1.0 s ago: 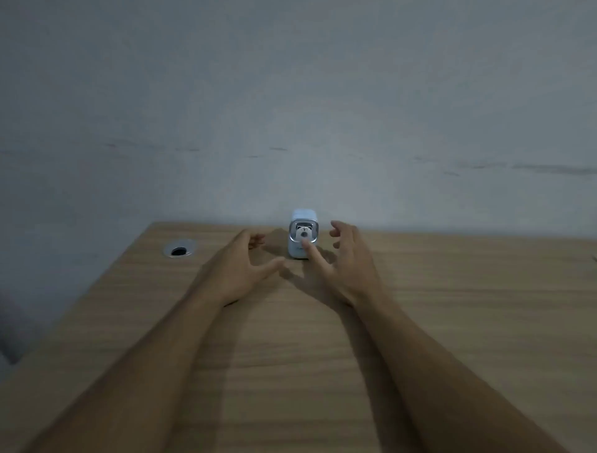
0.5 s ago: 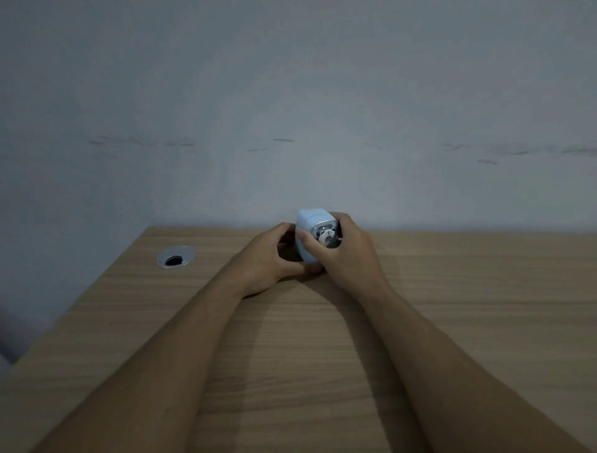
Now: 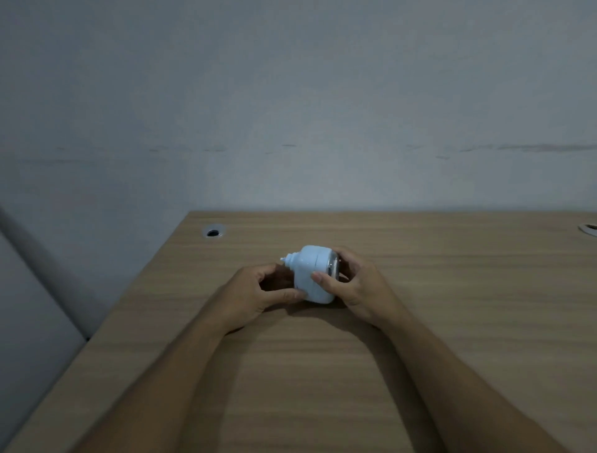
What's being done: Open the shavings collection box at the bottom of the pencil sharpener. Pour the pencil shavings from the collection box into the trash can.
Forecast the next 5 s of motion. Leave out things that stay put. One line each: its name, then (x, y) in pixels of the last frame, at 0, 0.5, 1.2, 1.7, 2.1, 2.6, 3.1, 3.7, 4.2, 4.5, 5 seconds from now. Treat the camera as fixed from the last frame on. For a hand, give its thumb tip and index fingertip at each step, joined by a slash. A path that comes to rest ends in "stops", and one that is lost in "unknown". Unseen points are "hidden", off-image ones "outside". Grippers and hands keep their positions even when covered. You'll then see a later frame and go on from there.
light blue pencil sharpener: (315, 274) (310, 308) (317, 312) (315, 317) stops
translucent blue shavings collection box: hidden hidden (256, 348) (235, 388) outside outside outside outside outside outside outside
brown pencil shavings: hidden hidden (260, 355) (238, 398) outside outside hidden hidden outside outside hidden
left hand: (304, 294)/(301, 273) (305, 336)/(304, 308) (244, 372)/(241, 321) (216, 424)/(216, 348) outside outside outside outside outside outside outside
right hand: (313, 273)/(314, 257) (305, 327)/(311, 285) (311, 336)/(315, 292) (332, 412)/(348, 351) outside outside outside outside outside outside outside

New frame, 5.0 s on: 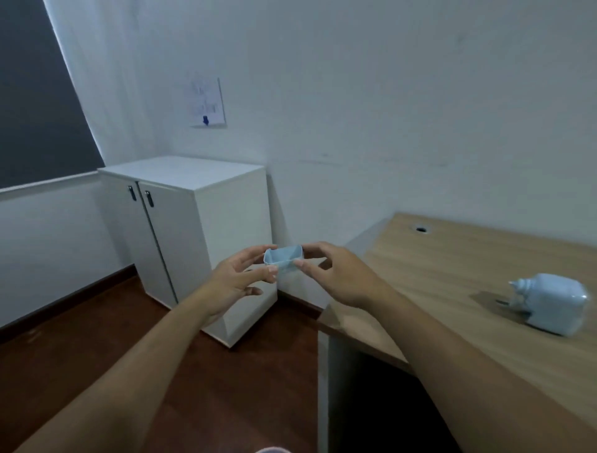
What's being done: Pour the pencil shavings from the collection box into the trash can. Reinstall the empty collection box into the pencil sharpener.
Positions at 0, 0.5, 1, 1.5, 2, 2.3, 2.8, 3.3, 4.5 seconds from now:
light blue pencil sharpener: (554, 304) (554, 304) (556, 292) (559, 269) (556, 276) (551, 277) (541, 282) (532, 283) (532, 226)
translucent blue shavings collection box: (284, 259) (442, 265) (490, 271) (514, 272) (515, 278) (520, 274) hidden hidden hidden
left hand: (277, 266)/(278, 245) (435, 269)/(433, 248) (481, 277)/(481, 258) (507, 270)/(506, 260) (503, 280)/(509, 261) (515, 283)/(524, 261) (523, 293)/(523, 292) (497, 279)/(507, 272) (499, 236)/(516, 221)
right hand: (296, 256)/(300, 243) (511, 252)/(516, 228) (545, 304)/(559, 292) (551, 278)/(554, 259) (556, 286)/(548, 261) (549, 289)/(547, 264) (524, 288)/(546, 276) (532, 305)/(551, 282) (527, 233)/(531, 222)

